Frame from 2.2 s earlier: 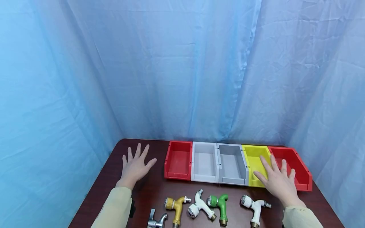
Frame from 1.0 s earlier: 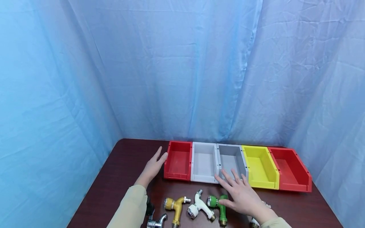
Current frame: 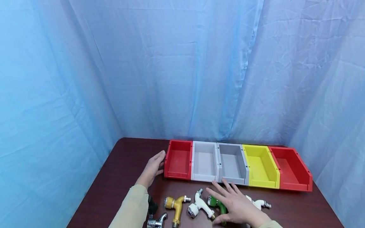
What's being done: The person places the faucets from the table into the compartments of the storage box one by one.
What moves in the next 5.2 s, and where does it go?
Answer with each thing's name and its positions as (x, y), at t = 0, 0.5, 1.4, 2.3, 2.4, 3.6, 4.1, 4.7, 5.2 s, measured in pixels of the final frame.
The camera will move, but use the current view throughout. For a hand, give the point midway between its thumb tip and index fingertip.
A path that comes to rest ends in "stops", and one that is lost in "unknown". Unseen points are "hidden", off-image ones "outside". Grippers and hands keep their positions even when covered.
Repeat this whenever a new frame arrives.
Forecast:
green faucet: (221, 204) (221, 204) (221, 204) (222, 204) (222, 204) (225, 191) (229, 183) (233, 176) (235, 174)
left hand: (166, 151) (168, 155) (167, 159) stops
right hand: (211, 204) (211, 208) (210, 211) (212, 213) (212, 213) (218, 201) (222, 193) (226, 185) (228, 183)

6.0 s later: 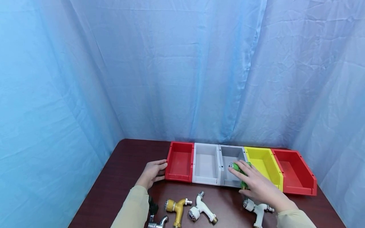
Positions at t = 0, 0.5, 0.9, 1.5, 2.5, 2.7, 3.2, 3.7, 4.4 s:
green faucet: (242, 172) (247, 169) (253, 166) (257, 164) (266, 162) (268, 162) (272, 162) (276, 162) (280, 163)
right hand: (234, 180) (238, 176) (245, 174) (249, 172) (258, 169) (260, 169) (263, 169) (267, 169) (270, 170)

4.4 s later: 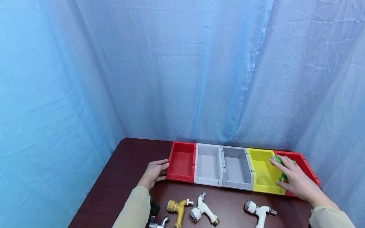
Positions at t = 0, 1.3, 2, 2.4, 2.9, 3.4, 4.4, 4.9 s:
green faucet: (283, 165) (292, 169) (295, 169) (297, 170) (297, 170) (294, 169) (292, 175) (292, 175)
right hand: (272, 172) (281, 175) (284, 174) stops

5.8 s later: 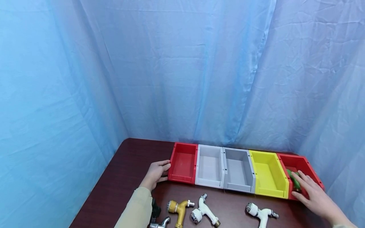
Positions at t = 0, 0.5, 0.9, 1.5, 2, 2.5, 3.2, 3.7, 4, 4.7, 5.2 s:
right hand: (290, 181) (288, 184) (284, 186) (275, 195) (267, 204) (260, 209) (255, 215) (252, 215) stops

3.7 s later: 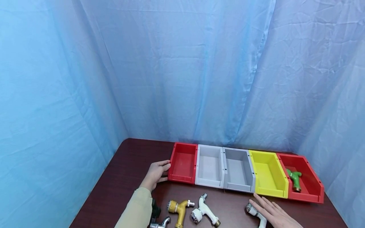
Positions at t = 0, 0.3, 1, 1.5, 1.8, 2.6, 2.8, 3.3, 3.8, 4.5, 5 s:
white faucet: (262, 215) (262, 215) (262, 215) (262, 215) (262, 215) (262, 214) (262, 214) (264, 212) (267, 209) (270, 206) (271, 202)
right hand: (252, 215) (251, 215) (250, 216) (251, 217) (250, 217) (250, 217) (251, 217) (253, 215) (256, 213) (258, 208) (259, 206)

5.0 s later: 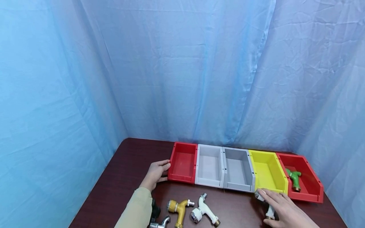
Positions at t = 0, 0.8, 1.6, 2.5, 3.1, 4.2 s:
white faucet: (271, 202) (275, 197) (276, 192) (275, 186) (274, 182) (272, 177)
right hand: (259, 206) (263, 202) (265, 196) (264, 190) (264, 186) (263, 182)

